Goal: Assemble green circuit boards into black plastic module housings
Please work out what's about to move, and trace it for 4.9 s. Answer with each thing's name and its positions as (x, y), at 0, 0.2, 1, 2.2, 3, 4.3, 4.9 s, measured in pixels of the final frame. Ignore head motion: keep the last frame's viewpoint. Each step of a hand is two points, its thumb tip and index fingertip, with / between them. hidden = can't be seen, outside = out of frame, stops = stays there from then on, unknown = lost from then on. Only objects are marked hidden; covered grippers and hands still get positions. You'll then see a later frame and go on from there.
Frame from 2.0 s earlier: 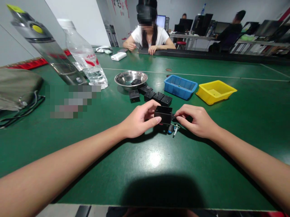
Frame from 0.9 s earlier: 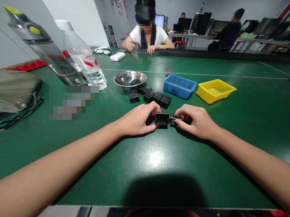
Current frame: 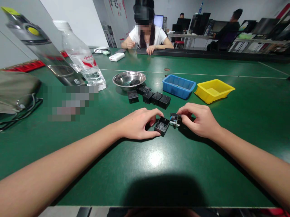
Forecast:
black plastic module housing: (162, 125) (161, 125) (162, 125) (160, 123) (159, 124) (158, 121) (158, 121)
left hand: (160, 134)/(163, 119) (162, 140)/(154, 123) (160, 130)/(159, 121) (161, 131)/(160, 121) (158, 129)/(159, 121) (153, 128)/(159, 117) (154, 128)/(159, 117)
right hand: (182, 116)/(178, 117) (182, 120)/(176, 119) (180, 122)/(179, 121) stops

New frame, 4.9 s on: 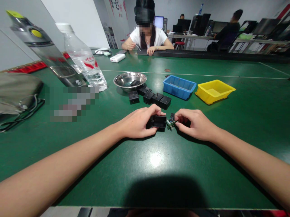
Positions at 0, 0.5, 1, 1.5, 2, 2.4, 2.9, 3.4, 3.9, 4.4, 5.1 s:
small green circuit board: (171, 124) (171, 122) (172, 121) (172, 120) (172, 121) (175, 121) (174, 121) (175, 121) (177, 120) (175, 120) (174, 120)
right hand: (178, 124)/(177, 124) (178, 123)/(174, 121) (178, 120)/(173, 119) (179, 118)/(176, 118) (179, 120)/(176, 120) (180, 119)/(179, 120) stops

